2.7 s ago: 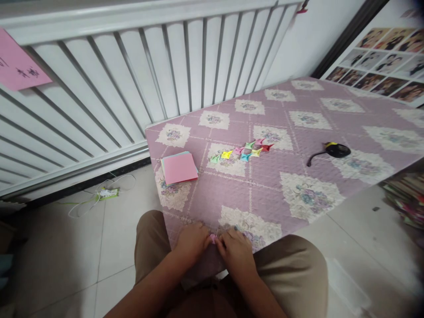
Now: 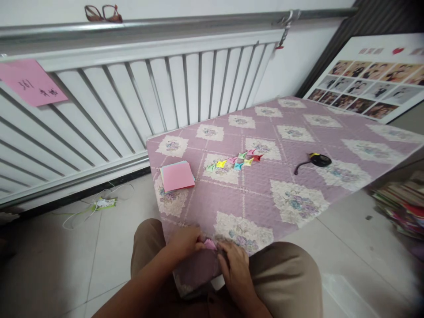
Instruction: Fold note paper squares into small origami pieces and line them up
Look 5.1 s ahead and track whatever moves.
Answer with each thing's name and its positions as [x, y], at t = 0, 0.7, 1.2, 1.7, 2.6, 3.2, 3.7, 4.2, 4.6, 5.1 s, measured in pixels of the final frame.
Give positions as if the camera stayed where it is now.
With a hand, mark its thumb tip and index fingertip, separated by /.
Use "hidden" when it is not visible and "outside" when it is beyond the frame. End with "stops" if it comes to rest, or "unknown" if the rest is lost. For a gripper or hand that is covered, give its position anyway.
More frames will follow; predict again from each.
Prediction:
small pink origami star: [210, 244] [208, 250] [210, 247] [210, 243] [205, 246] [204, 247] [210, 248] [215, 236] [228, 194] [230, 172]
left hand: [203, 247]/[200, 243] [203, 249]/[203, 251] [200, 243]/[201, 247] [197, 242]/[199, 244] [197, 246]/[202, 249] [199, 247]/[205, 245] [202, 248]/[205, 247] [204, 237]/[208, 239] [219, 198]/[222, 199] [222, 176]/[224, 176]
right hand: [221, 255]/[215, 246] [213, 250]/[211, 251] [217, 245]/[216, 251] [220, 244]/[219, 249] [212, 245]/[208, 245] [212, 244]/[207, 242] [225, 249]/[220, 249] [243, 224]/[239, 219] [249, 211]/[247, 206] [248, 212]/[247, 207]

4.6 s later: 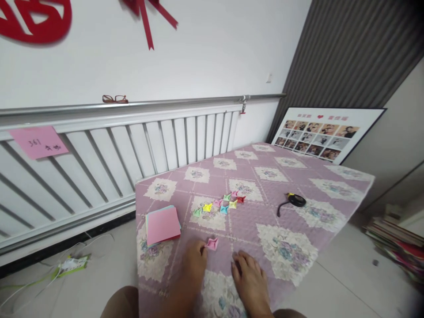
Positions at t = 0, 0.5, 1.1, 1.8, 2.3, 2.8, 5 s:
small pink origami star: [212, 243] [213, 217] stops
left hand: [204, 249]/[207, 249] [207, 221]/[209, 221] [208, 219]/[210, 218] [207, 256]/[213, 252] unknown

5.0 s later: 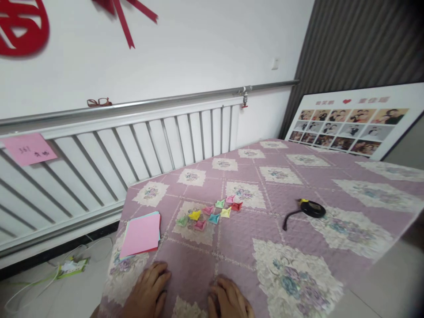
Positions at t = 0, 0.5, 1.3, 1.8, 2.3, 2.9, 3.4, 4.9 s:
pink note paper sheet: [141, 234] [141, 234] [141, 228] [143, 230] [161, 297] outside outside outside
left hand: [159, 288]/[171, 275] [160, 289]/[170, 274] [137, 246]/[142, 246] [133, 239]/[135, 242] outside outside outside outside

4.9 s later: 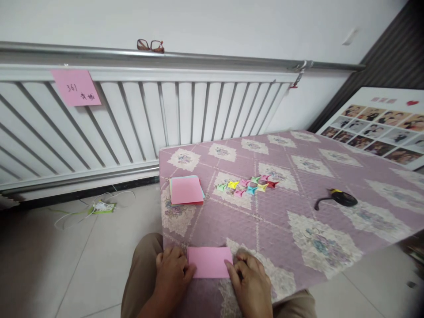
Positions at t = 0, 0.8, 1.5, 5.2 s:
left hand: [190, 262]/[187, 272] [190, 260]/[187, 271] [189, 260]/[187, 271] outside/[209, 306]
right hand: [229, 262]/[233, 271] [227, 259]/[232, 269] [228, 259]/[233, 271] [216, 287]/[211, 290]

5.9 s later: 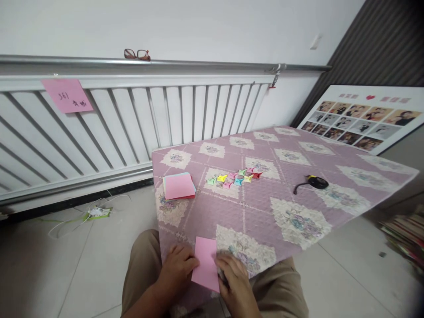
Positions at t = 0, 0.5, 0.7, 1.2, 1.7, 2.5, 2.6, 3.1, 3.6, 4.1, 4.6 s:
pink note paper sheet: [206, 262] [207, 252] stops
left hand: [196, 262]/[198, 266] [194, 257]/[194, 263] [195, 254]/[193, 261] [195, 253]/[192, 262] [196, 253]/[193, 262] [196, 253]/[192, 262] [196, 253]/[192, 261] [195, 251]/[192, 259] [205, 265]/[208, 263] [202, 275]/[204, 269] [192, 271]/[196, 266]
right hand: [223, 274]/[213, 265] [217, 262]/[214, 262] [216, 258]/[215, 262] [215, 254]/[218, 264] [215, 254]/[218, 265] [215, 254]/[218, 266] [215, 253]/[218, 265] [216, 254]/[218, 265] [220, 254]/[218, 256] [211, 280]/[204, 264] [223, 283]/[215, 270]

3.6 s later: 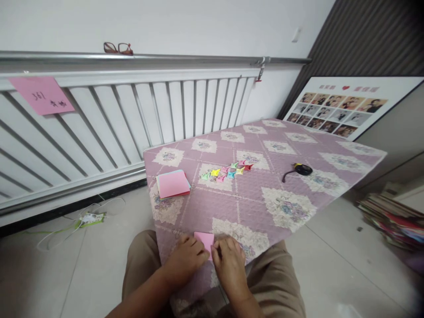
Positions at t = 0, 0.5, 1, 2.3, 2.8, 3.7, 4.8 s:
pink note paper sheet: [205, 243] [205, 244] [204, 246] [208, 255] [213, 252] [208, 246] [207, 244]
left hand: [203, 258]/[206, 255] [201, 267]/[203, 262] [192, 264]/[195, 260] [193, 268]/[200, 263] [194, 261]/[199, 261] [189, 251]/[188, 255] [192, 246]/[185, 249]
right hand: [217, 245]/[216, 248] [210, 271]/[203, 256] [221, 272]/[214, 261] [214, 269]/[207, 265] [222, 269]/[221, 257] [209, 257]/[212, 265] [209, 250]/[212, 259]

